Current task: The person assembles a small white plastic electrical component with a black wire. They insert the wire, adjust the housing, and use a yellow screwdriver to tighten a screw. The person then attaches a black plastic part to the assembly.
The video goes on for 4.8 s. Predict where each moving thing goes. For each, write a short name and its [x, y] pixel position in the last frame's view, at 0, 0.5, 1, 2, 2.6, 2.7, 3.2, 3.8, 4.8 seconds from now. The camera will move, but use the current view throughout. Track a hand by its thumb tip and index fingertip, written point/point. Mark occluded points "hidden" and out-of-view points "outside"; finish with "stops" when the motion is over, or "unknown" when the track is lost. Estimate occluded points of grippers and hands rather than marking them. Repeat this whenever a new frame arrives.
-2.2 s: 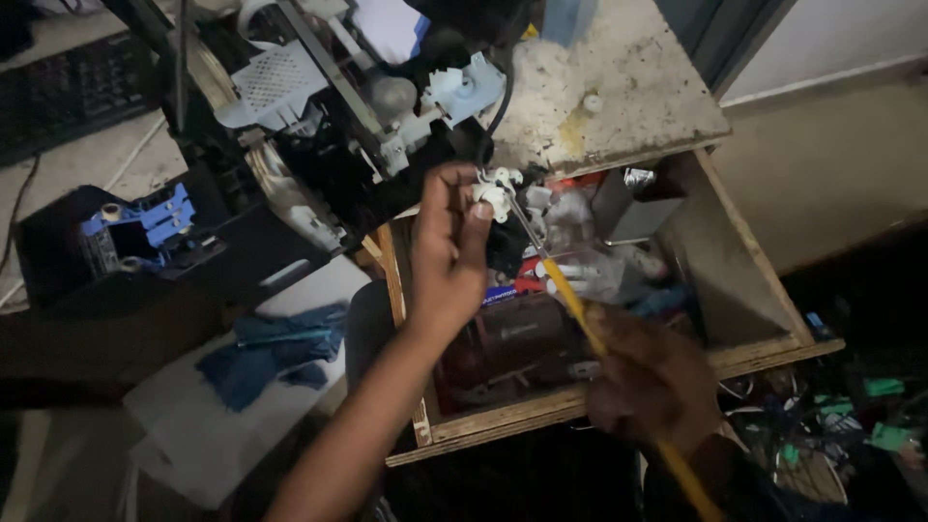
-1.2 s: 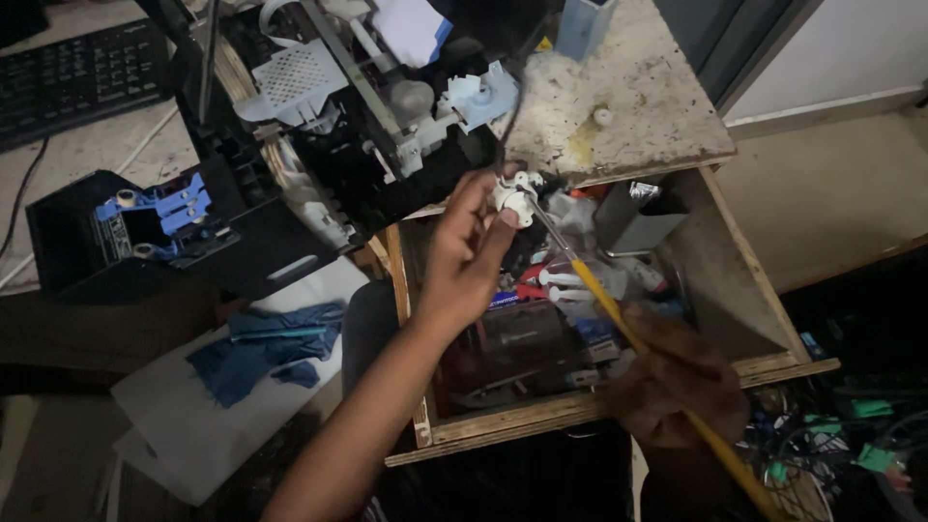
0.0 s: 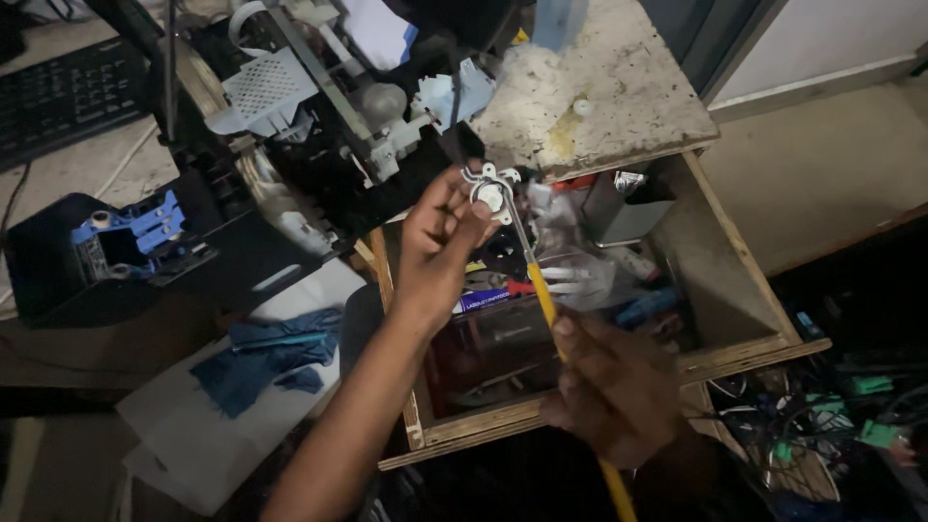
long yellow screwdriver: [577, 371] [685, 329] [581, 372] [651, 368] [771, 146] [720, 109] [647, 112] [640, 120] [640, 120]
left hand: [483, 206]/[482, 165] [489, 210]/[495, 173] [483, 215]/[486, 171] [476, 215]/[476, 168] [468, 207]/[471, 160] [480, 209]/[478, 156] [492, 216]/[481, 164] [491, 224]/[475, 167] [488, 230]/[466, 182]
right hand: [575, 372]/[575, 334] [666, 340]/[675, 307] [570, 394]/[595, 386] [595, 373]/[600, 352] [784, 76]/[765, 82] [694, 34]/[698, 44] [635, 108]/[648, 80] [504, 236]/[511, 185] [505, 217]/[493, 204]

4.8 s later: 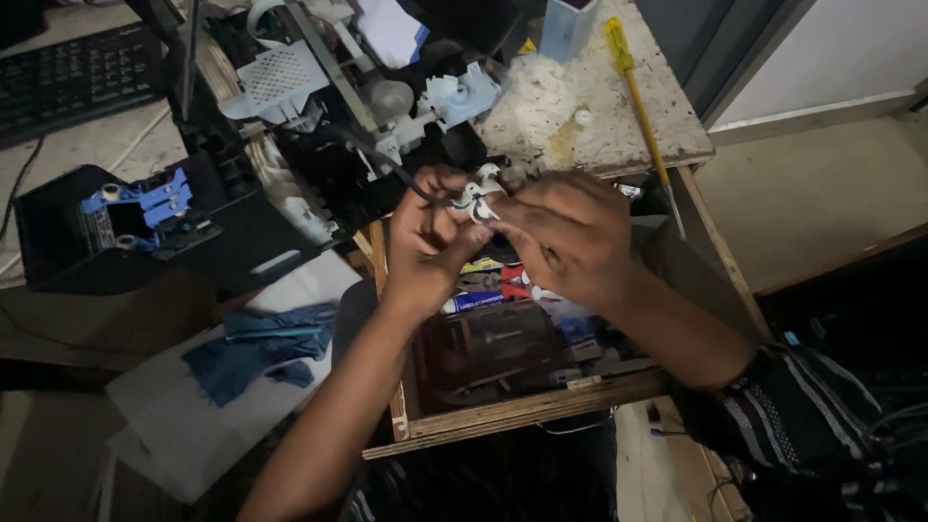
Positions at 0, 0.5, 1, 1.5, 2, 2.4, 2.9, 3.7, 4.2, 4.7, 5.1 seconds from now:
white plastic housing with black wire: [480, 194] [479, 197] [482, 201] [483, 203] [479, 202] [480, 203] [477, 199] [455, 189] [468, 195] stops
left hand: [487, 231]/[467, 183] [482, 230]/[461, 187] [490, 230]/[468, 196] [492, 230]/[468, 200] [481, 231]/[453, 185] [481, 233]/[456, 187] [473, 225]/[459, 179] [449, 208]/[450, 158] [461, 218]/[460, 166] [468, 219]/[460, 164] [469, 219]/[459, 165]
right hand: [505, 218]/[493, 204] [486, 231]/[502, 201] [499, 224]/[501, 213] [485, 234]/[504, 217] [499, 239]/[524, 199] [505, 221]/[515, 198] [521, 192]/[515, 177] [534, 265]/[542, 248] [557, 252]/[579, 244] [478, 223]/[488, 200] [500, 203]/[496, 186]

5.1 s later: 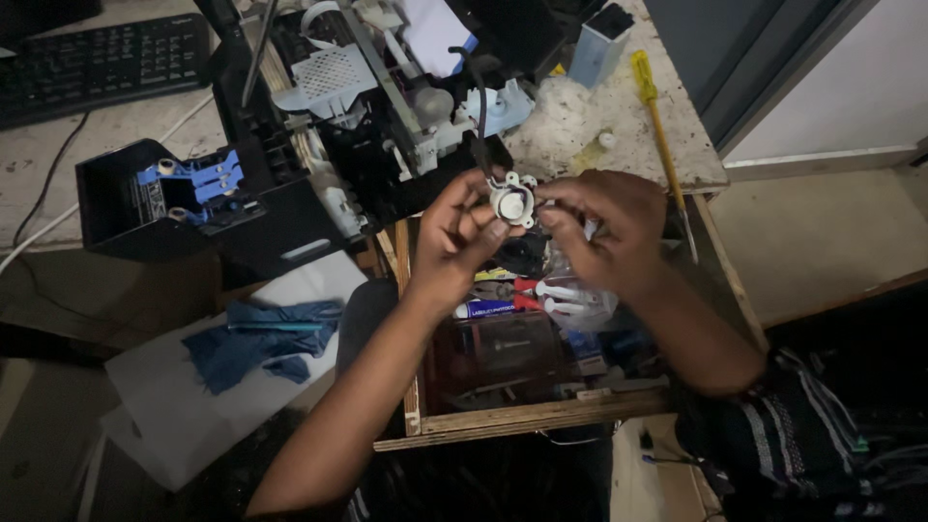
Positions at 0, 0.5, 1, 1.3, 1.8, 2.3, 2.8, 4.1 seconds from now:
white plastic housing with black wire: [512, 202] [513, 200] [515, 201] [516, 203] [523, 199] [530, 210] stops
left hand: [507, 225]/[504, 174] [513, 230]/[507, 185] [513, 232]/[503, 197] [513, 233]/[504, 198] [515, 217]/[522, 179] [521, 225]/[534, 188] [519, 228]/[539, 192] [519, 223]/[529, 187]
right hand: [543, 210]/[541, 195] [510, 229]/[537, 214] [529, 224]/[532, 215] [538, 219]/[541, 210] [553, 226]/[547, 198] [555, 218]/[537, 204] [569, 241]/[554, 224] [564, 223]/[557, 213]

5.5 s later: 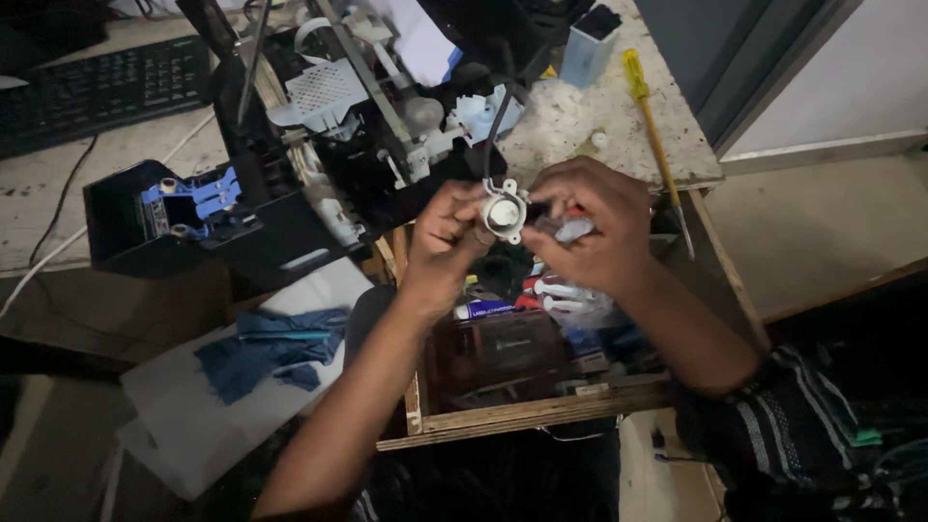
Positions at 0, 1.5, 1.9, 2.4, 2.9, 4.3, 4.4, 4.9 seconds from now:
long yellow screwdriver: [660, 154] [660, 154] [660, 154] [660, 154] [672, 146] [735, 325] [736, 329] [719, 372]
left hand: [495, 228]/[488, 196] [500, 229]/[501, 180] [492, 218]/[494, 171] [501, 224]/[496, 177] [504, 231]/[515, 177] [506, 238]/[504, 185] stops
right hand: [517, 227]/[534, 195] [520, 217]/[524, 186] [511, 218]/[515, 184] [598, 141]/[604, 124] [664, 138]/[665, 140] [675, 300]/[696, 285] [662, 308]/[682, 290] [628, 331]/[656, 318]

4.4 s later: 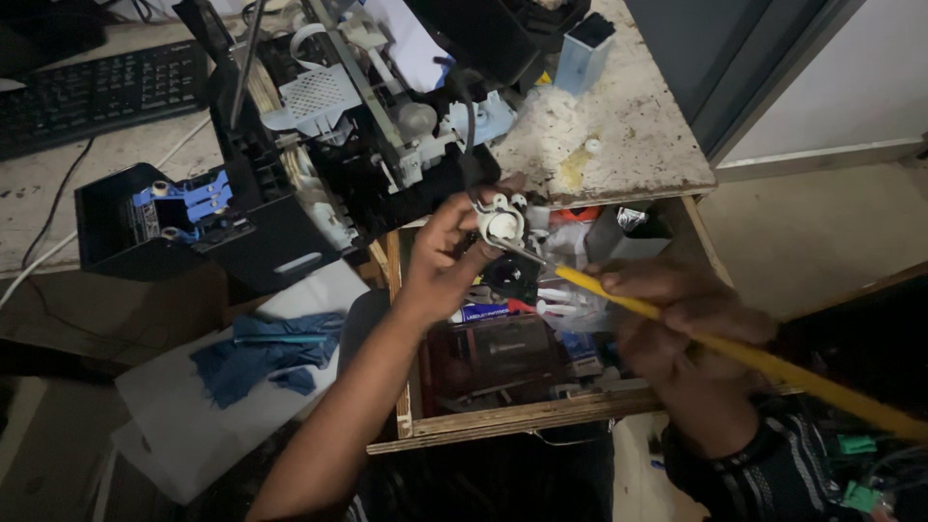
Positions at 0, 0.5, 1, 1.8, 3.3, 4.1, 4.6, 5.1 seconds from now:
white plastic housing with black wire: [500, 223] [501, 222] [493, 214] [505, 222] [505, 231] [510, 246] [510, 257] [504, 256]
long yellow screwdriver: [718, 342] [700, 386] [781, 114] [636, 153] stops
left hand: [501, 249]/[497, 198] [502, 249]/[496, 198] [489, 236]/[493, 181] [503, 246]/[503, 195] [498, 246]/[510, 209] [502, 255]/[519, 220] [495, 251]/[521, 235] [492, 245]/[523, 234]
right hand: [649, 319]/[668, 301] [614, 341]/[641, 329] [765, 103]/[756, 110] [601, 151]/[602, 145] [535, 238]/[511, 227] [544, 247]/[519, 253] [547, 263]/[520, 258] [543, 267]/[517, 258]

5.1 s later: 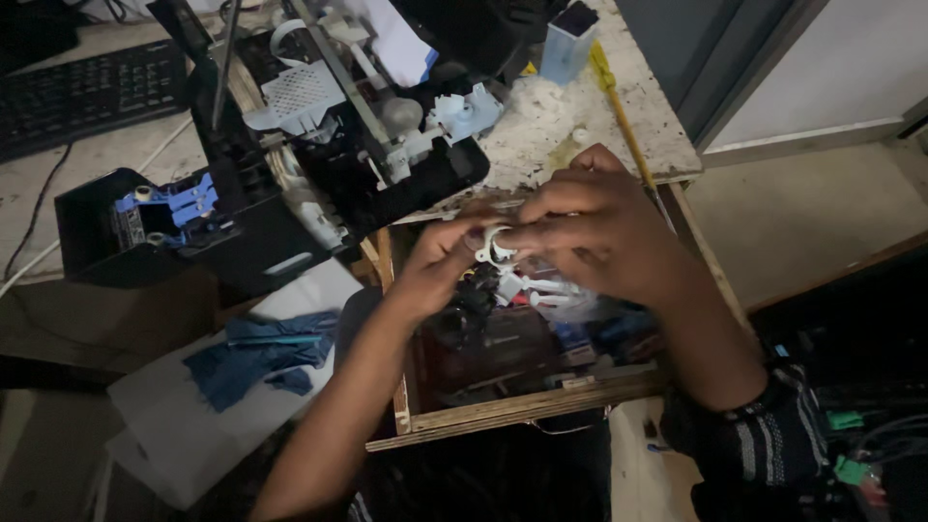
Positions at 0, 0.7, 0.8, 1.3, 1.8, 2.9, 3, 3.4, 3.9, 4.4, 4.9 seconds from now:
white plastic housing with black wire: [493, 245] [496, 244] [496, 243] [493, 218] [468, 196] [489, 205] [490, 209] [497, 206] stops
small white plastic cap: [580, 136] [580, 136] [580, 136] [580, 136] [580, 136] hidden hidden [588, 153] [532, 193] [518, 209] [518, 210]
left hand: [481, 234]/[512, 223] [488, 238]/[513, 217] [489, 237]/[514, 217] [476, 232]/[492, 190] [456, 214]/[455, 167] [482, 220]/[474, 182] [486, 222]/[476, 182] [488, 230]/[486, 185] [496, 227]/[492, 188] stops
right hand: [532, 253]/[506, 245] [520, 264]/[518, 247] [518, 261]/[517, 245] [525, 279]/[542, 217] [507, 290]/[497, 171] [595, 154]/[581, 130] [585, 151]/[579, 138] [590, 165]/[588, 153] [541, 210]/[547, 177] [524, 228]/[531, 192] [531, 221]/[529, 193]

